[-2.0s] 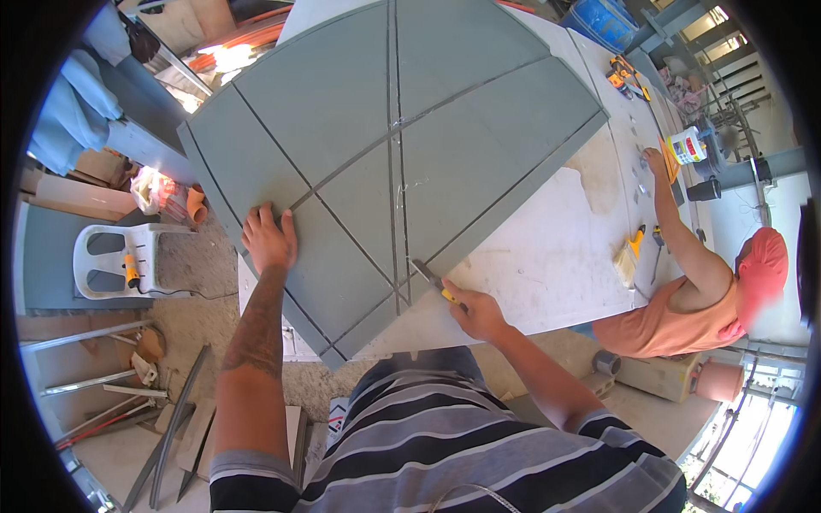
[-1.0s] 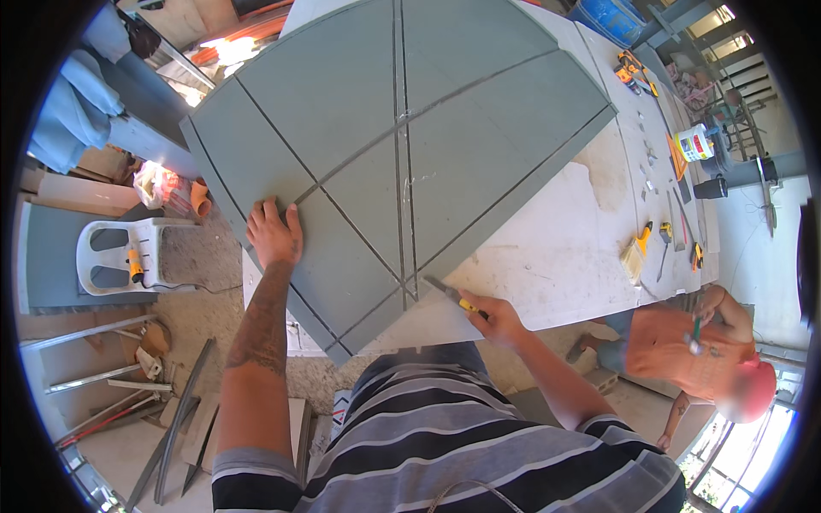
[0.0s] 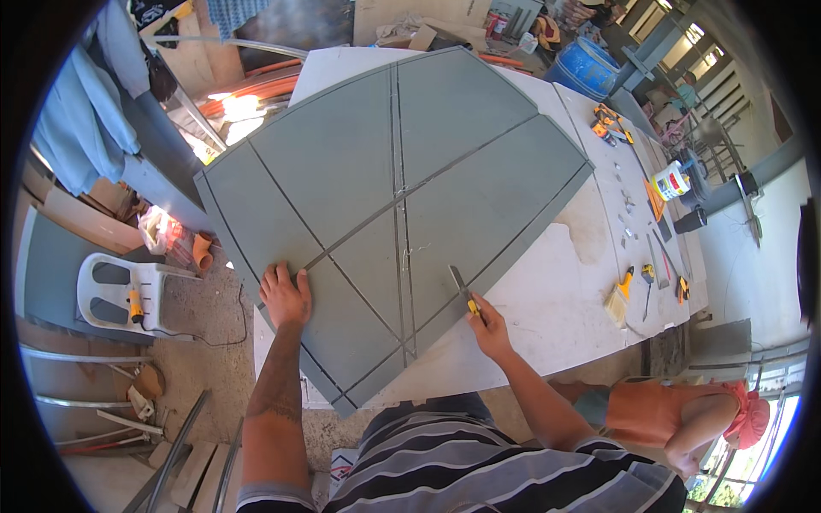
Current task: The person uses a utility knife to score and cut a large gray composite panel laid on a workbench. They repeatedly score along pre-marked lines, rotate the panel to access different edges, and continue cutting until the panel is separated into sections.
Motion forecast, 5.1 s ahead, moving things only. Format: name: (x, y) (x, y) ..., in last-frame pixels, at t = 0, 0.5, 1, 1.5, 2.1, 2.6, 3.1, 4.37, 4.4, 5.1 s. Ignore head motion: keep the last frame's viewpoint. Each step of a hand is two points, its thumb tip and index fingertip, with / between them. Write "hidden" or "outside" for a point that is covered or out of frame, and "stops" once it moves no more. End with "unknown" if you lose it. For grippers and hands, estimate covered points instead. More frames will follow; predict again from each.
yellow and black utility knife: (468, 298) (457, 247) (447, 358) (462, 334) (456, 327) (458, 330) (462, 333) (463, 323) (459, 323) (465, 330)
thin white panel shaving: (416, 250) (416, 250) (416, 250) (416, 250) hidden hidden (408, 246) (243, 430) (243, 430) hidden
left hand: (301, 273)/(283, 264) (299, 273)/(281, 263) (298, 274)/(280, 263) (299, 267)/(278, 256) (392, 200)/(385, 182) (391, 199)/(389, 195) (397, 240)/(395, 237) (255, 432)/(260, 433) (258, 439)/(263, 439) (238, 395)/(225, 382)
right hand: (468, 315)/(472, 297) (461, 259)/(465, 243) (461, 375)/(453, 353) (467, 348)/(459, 332) (462, 345)/(458, 332) (463, 346)/(459, 331) (465, 347)/(461, 335) (467, 335)/(463, 334) (464, 336)/(460, 335) (466, 342)/(463, 329)

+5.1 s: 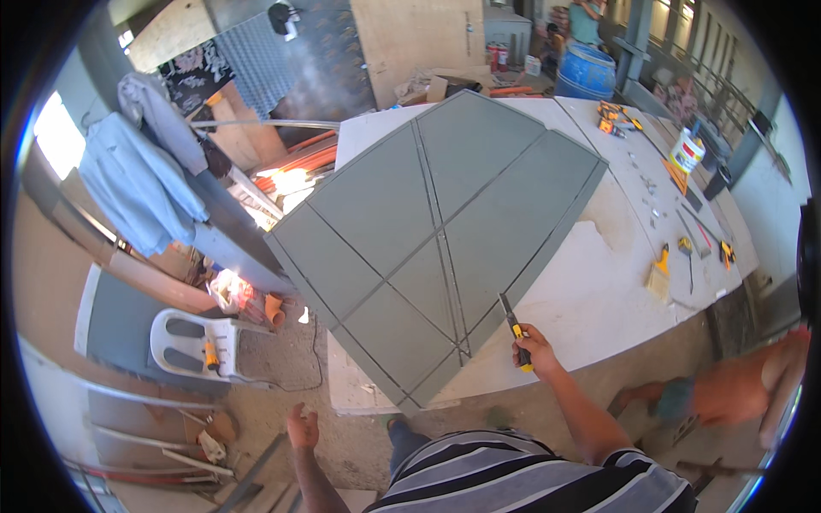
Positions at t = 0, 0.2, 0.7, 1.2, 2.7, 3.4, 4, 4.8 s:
yellow and black utility knife: (516, 330) (492, 333) (447, 332) (420, 307) (444, 259) (452, 302) (458, 355) (439, 251)
left hand: (314, 414)/(303, 405) (307, 389)/(304, 382) (339, 340)/(341, 331) (350, 292)/(353, 281) (384, 269)/(384, 251) stops
right hand: (518, 340)/(514, 330) (491, 341)/(491, 334) (444, 345)/(451, 332) (413, 324)/(428, 306) (435, 276)/(449, 266) (439, 320)/(455, 309) (444, 373)/(461, 362) (432, 269)/(444, 257)

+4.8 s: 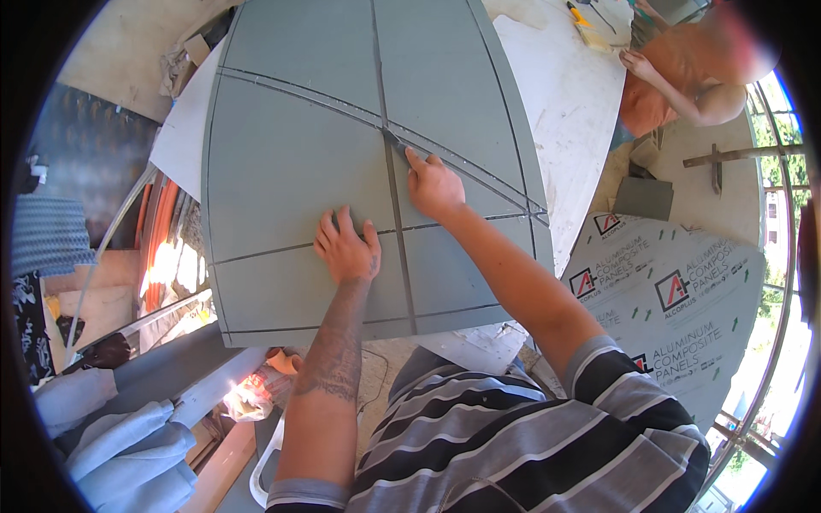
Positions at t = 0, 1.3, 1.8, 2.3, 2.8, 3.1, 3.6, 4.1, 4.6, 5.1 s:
yellow and black utility knife: (402, 149) (473, 188) (531, 209) (425, 162) (408, 148) (423, 154) (446, 171) (478, 197) (426, 155) (441, 167)
right hand: (415, 172)/(411, 149) (486, 216)/(482, 190) (534, 240)/(534, 215) (439, 193)/(434, 167) (420, 170)/(417, 150) (435, 176)/(430, 156) (458, 196)/(454, 175) (488, 225)/(487, 199) (437, 179)/(434, 159) (454, 192)/(450, 170)

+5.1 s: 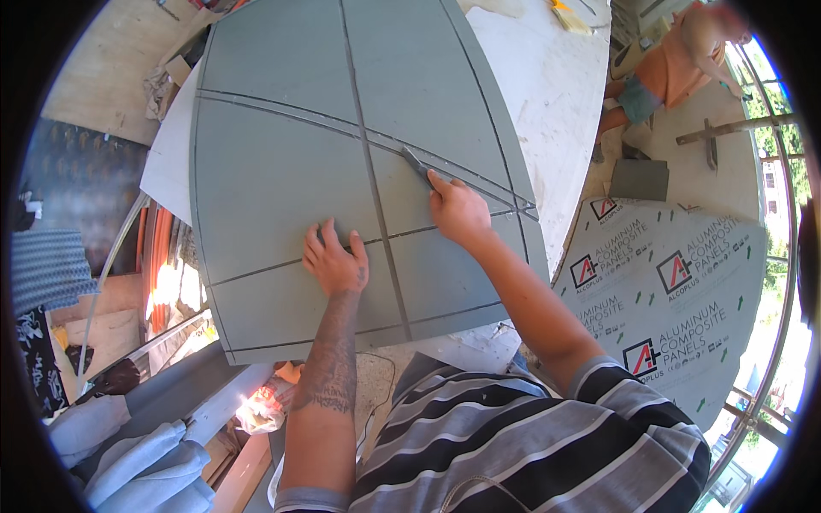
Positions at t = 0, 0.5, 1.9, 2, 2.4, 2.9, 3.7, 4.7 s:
yellow and black utility knife: (422, 171) (462, 189) (422, 170) (425, 171) (475, 195) (409, 161) (511, 215) (494, 211)
right hand: (437, 194)/(431, 172) (476, 213)/(470, 190) (436, 194)/(431, 173) (438, 194)/(434, 174) (484, 217)/(481, 193) (421, 183)/(418, 163) (518, 240)/(518, 216) (501, 245)/(500, 219)

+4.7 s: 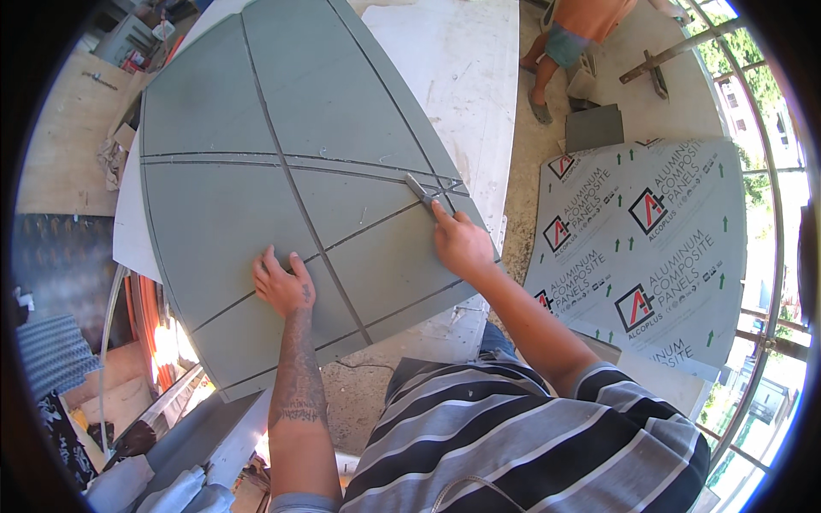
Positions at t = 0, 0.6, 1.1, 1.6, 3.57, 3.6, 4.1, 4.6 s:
yellow and black utility knife: (426, 198) (408, 198) (430, 198) (429, 205) (435, 194) (438, 194) (415, 198) (404, 190)
right hand: (440, 229)/(434, 204) (425, 231)/(418, 204) (446, 228)/(438, 203) (445, 239)/(439, 211) (454, 223)/(446, 200) (458, 224)/(450, 201) (434, 229)/(427, 202) (420, 215)/(413, 192)

